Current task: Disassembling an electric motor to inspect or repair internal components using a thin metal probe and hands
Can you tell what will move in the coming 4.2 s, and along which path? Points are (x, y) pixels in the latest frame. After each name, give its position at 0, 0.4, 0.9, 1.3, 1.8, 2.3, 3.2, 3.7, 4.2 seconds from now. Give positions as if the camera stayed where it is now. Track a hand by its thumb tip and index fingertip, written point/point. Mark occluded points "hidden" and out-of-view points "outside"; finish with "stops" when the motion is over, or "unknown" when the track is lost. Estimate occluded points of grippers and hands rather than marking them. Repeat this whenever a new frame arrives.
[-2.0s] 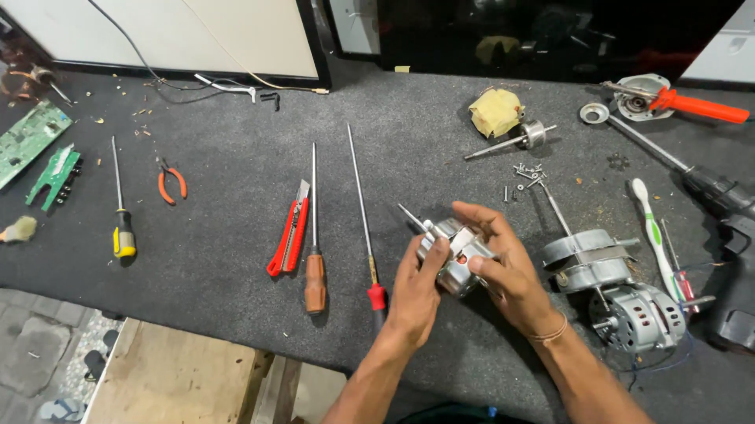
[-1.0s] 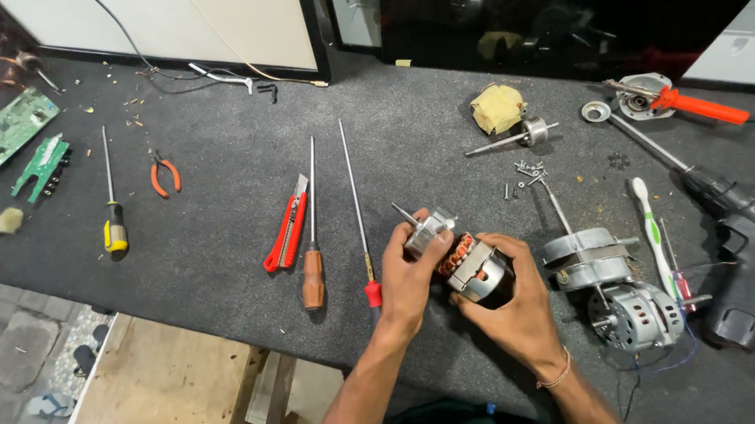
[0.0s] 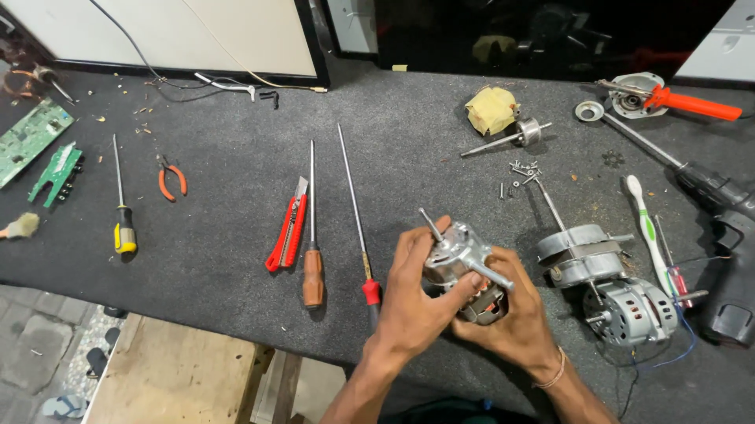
electric motor with copper windings and shaft: (460, 264) (466, 268) (456, 266) (446, 254) (438, 253) (437, 253) (469, 257) (449, 251) (454, 258)
round vented silver motor end cover: (487, 306) (491, 306) (484, 301) (471, 280) (460, 261) (456, 272) (598, 324) (515, 326) (517, 320)
left hand: (477, 280)/(453, 223) (478, 282)/(459, 231) (450, 259)/(444, 228) (420, 239)/(429, 234) (409, 248)/(456, 233) (428, 253)/(458, 241) (441, 241)/(477, 241) (476, 275)/(452, 244) (478, 283)/(446, 233)
right hand: (451, 318)/(470, 263) (456, 311)/(473, 266) (449, 315)/(476, 249) (444, 299)/(475, 237) (445, 289)/(462, 236) (443, 297)/(449, 255) (602, 366)/(626, 274) (541, 329)/(525, 292) (533, 327)/(530, 290)

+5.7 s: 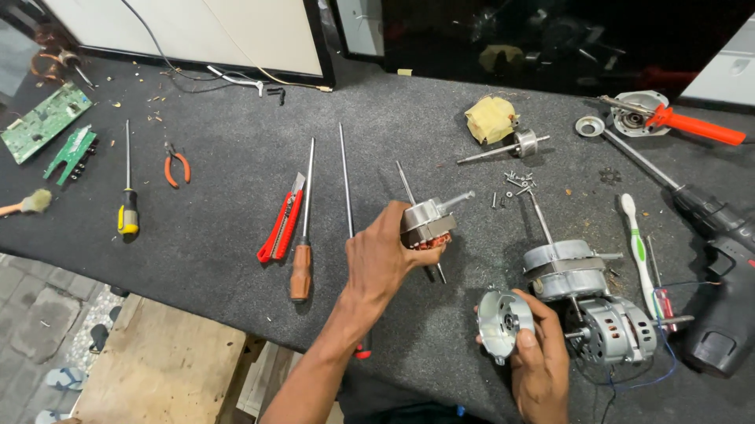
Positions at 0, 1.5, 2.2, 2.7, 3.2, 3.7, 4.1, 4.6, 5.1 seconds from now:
electric motor with copper windings and shaft: (426, 225) (407, 232) (409, 231) (404, 226) (412, 219) (419, 226) (429, 229) (425, 232) (422, 232)
left hand: (444, 246)/(406, 221) (414, 257)/(395, 215) (411, 239)/(397, 218) (394, 217)/(396, 215) (393, 209)/(412, 222) (403, 212)/(412, 225) (415, 217)/(419, 227) (411, 220)/(418, 232) (399, 215)/(419, 227)
right hand: (523, 335)/(517, 295) (517, 326)/(502, 302) stops

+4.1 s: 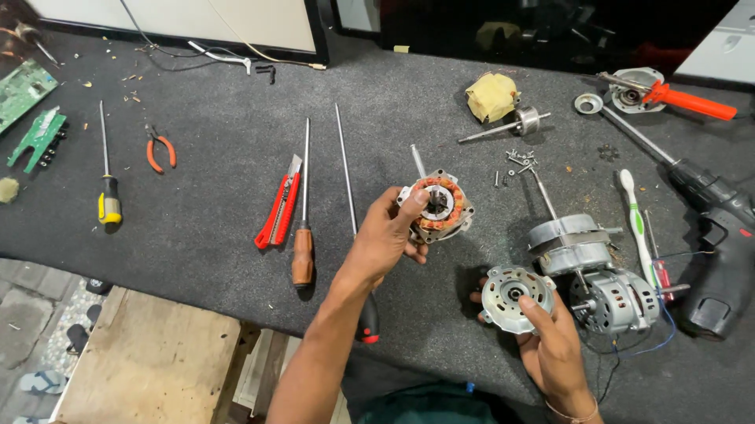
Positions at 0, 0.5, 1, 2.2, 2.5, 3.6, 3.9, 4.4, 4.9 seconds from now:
electric motor with copper windings and shaft: (438, 206) (433, 209) (430, 209) (424, 205) (427, 206) (417, 214) (417, 219) (417, 188) (422, 188)
left hand: (425, 193)/(425, 205) (420, 196)/(424, 210) (408, 192)/(425, 205) (399, 186)/(436, 201) (405, 190)/(433, 200) (397, 204)/(417, 202) (399, 210)/(421, 208) (425, 191)/(404, 160) (436, 198)/(402, 166)

